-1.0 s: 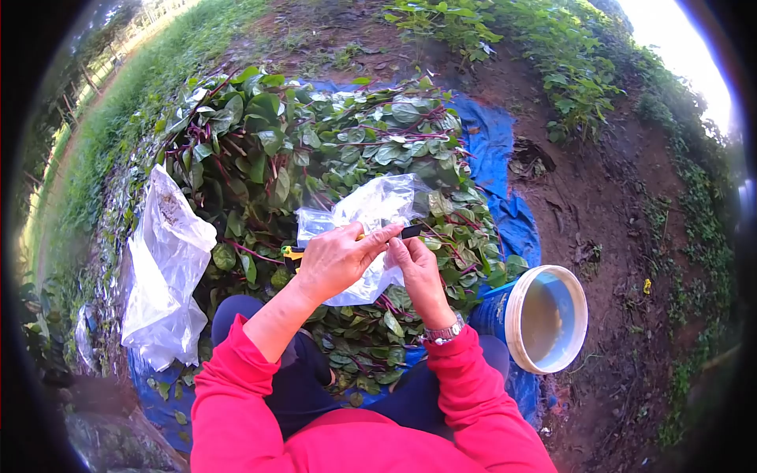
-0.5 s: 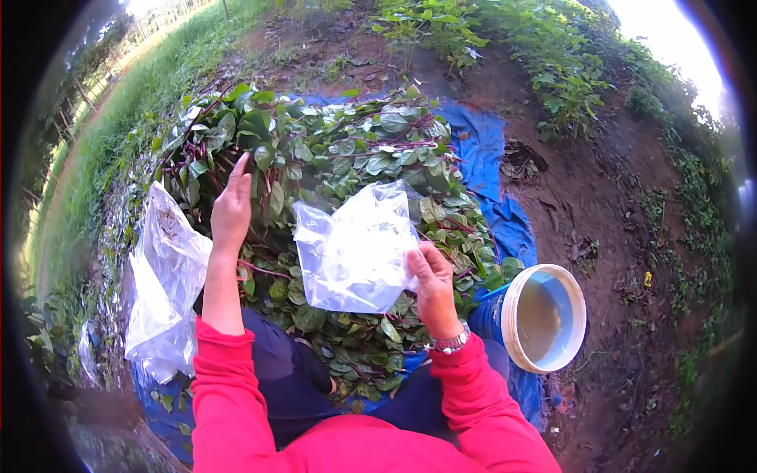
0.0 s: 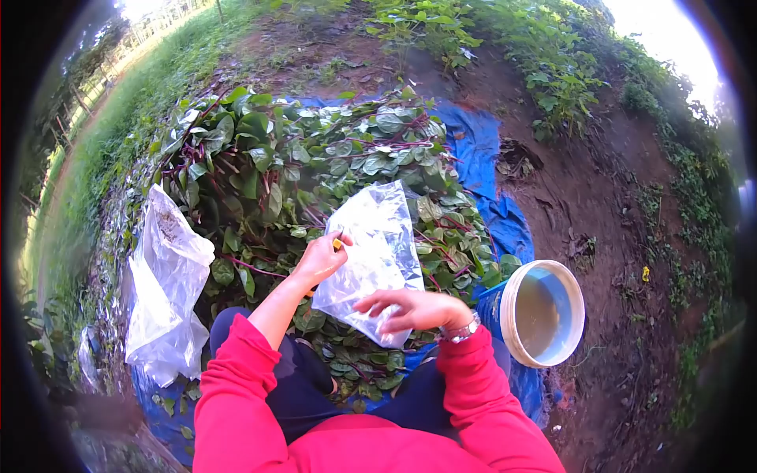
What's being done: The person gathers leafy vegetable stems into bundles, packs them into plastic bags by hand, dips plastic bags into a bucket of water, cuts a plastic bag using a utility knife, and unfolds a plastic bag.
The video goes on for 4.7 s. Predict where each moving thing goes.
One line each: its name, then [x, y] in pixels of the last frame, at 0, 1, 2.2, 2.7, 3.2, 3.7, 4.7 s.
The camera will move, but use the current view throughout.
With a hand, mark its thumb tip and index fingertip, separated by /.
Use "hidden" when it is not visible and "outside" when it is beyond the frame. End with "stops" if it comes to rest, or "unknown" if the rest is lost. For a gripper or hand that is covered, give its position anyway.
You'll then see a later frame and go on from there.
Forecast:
clear plastic bag: [371, 260] [386, 262] [374, 257] [370, 257] [372, 258] [361, 267] [341, 320]
yellow and black utility knife: [335, 246] [350, 256] [336, 243] [353, 266] [338, 252] [337, 243] [354, 248]
left hand: [343, 254]/[344, 241] [378, 260]/[379, 245] [362, 242]/[362, 242] [372, 250]/[383, 236] [372, 255]/[383, 233] [367, 253]/[343, 241] [352, 233]/[367, 205]
right hand: [383, 320]/[367, 309] [409, 257]/[398, 248] [379, 256]/[367, 268] [388, 245]/[379, 249] [388, 245]/[382, 255] [379, 254]/[376, 264] [391, 278]/[360, 295]

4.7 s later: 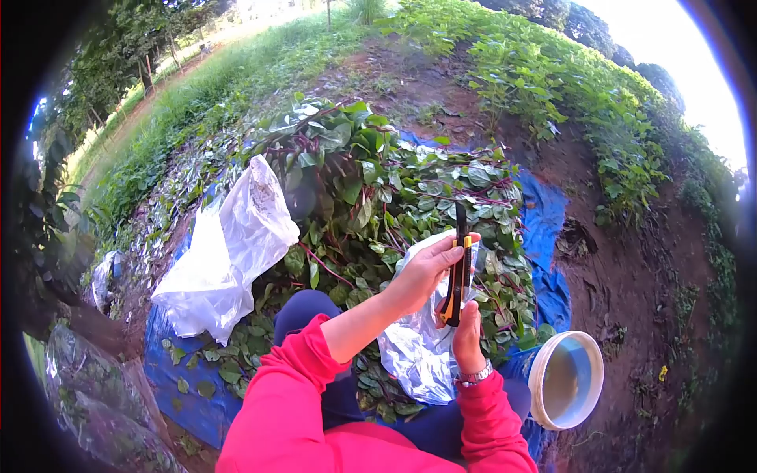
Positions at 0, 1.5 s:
clear plastic bag: [420, 325] [445, 274]
left hand: [463, 252]/[474, 236] [411, 199]/[423, 203]
right hand: [475, 299]/[440, 309] [583, 358]/[597, 343]

